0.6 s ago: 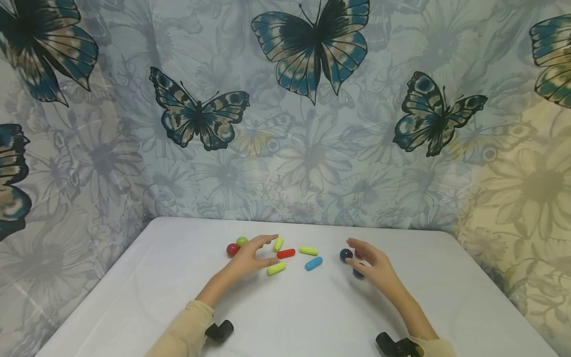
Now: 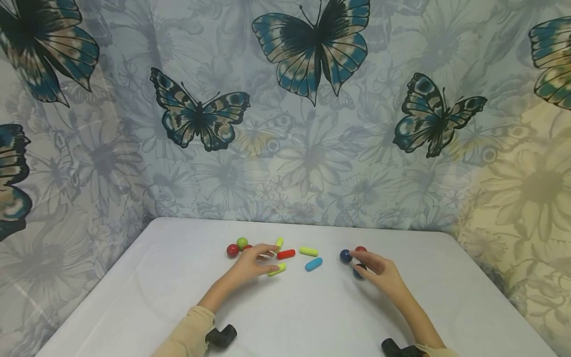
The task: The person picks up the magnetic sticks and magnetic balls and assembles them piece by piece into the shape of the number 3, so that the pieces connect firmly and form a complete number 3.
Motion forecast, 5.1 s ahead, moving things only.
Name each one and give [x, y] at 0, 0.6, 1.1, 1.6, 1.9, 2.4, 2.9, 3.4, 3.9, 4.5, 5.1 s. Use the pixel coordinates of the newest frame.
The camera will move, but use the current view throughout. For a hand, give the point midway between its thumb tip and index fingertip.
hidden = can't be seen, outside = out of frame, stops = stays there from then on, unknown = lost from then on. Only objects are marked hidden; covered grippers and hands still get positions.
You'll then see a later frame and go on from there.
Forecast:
yellow-green magnetic stick: [277, 269] [277, 269] [277, 268] [276, 268] [277, 268] [282, 271] [289, 276] [296, 282] stops
dark blue magnetic ball: [359, 272] [363, 270] [364, 269] [364, 268] [364, 268] [359, 267] [351, 269] [342, 271] [332, 274] [322, 280] [317, 282]
left hand: [287, 260] [286, 266] [286, 270] [285, 271] [285, 271] [290, 273] [298, 278] [305, 283] stops
right hand: [363, 261] [367, 265] [370, 268] [370, 267] [370, 268] [367, 267] [358, 269] [349, 271] [338, 275] [328, 280] [323, 282]

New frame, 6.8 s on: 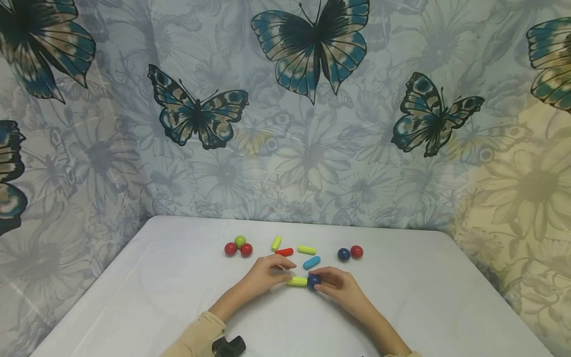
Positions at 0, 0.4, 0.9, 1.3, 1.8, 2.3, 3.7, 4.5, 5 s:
red magnetic ball: [230, 249] [230, 249] [230, 249] [230, 249] [230, 249] [229, 248] [241, 244] [256, 253] [265, 261]
left hand: [301, 273] [286, 256] [261, 241] [246, 240] [242, 244] [241, 245] [251, 243] [266, 253] [275, 260]

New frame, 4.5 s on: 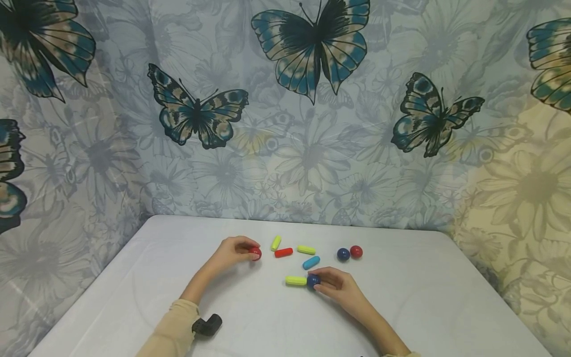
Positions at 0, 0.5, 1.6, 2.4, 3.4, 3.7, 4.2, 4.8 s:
red magnetic ball: [255, 253] [264, 261] [274, 272] [279, 280] stops
left hand: [266, 252] [274, 260] [286, 272] [290, 280] [301, 279] stops

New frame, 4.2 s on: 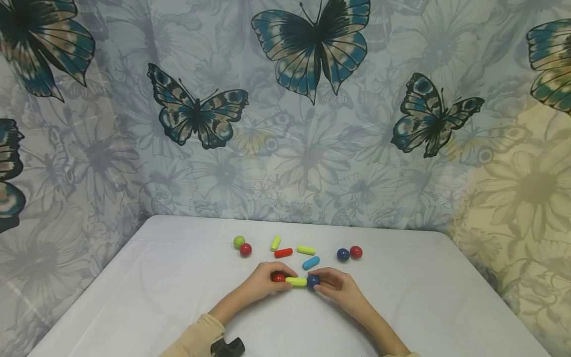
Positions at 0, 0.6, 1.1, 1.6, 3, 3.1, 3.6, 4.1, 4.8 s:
right hand: [320, 281] [320, 280] [324, 272] [328, 266] [317, 260] [317, 260] [321, 260] stops

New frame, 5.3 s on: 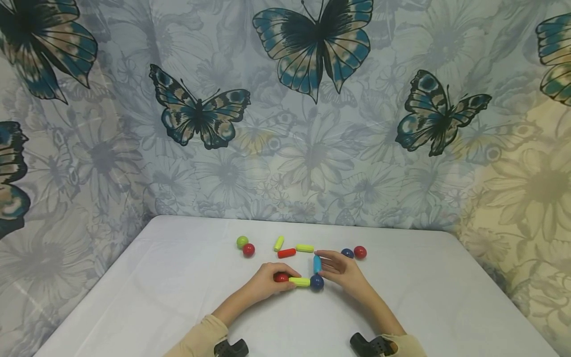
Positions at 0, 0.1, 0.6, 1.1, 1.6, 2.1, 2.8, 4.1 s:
left hand: [306, 283] [306, 282] [306, 283] [308, 282] [314, 280] [319, 282] stops
right hand: [326, 263] [326, 263] [325, 264] [325, 263] [325, 263] [325, 263] [333, 254] [346, 256]

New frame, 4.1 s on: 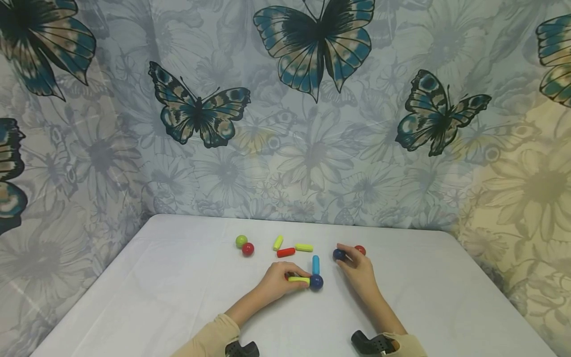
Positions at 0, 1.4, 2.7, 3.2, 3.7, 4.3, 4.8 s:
dark blue magnetic ball: [339, 255] [325, 249] [318, 252] stops
right hand: [345, 255] [332, 248] [325, 250] [324, 251] [321, 246] [315, 245] [312, 244]

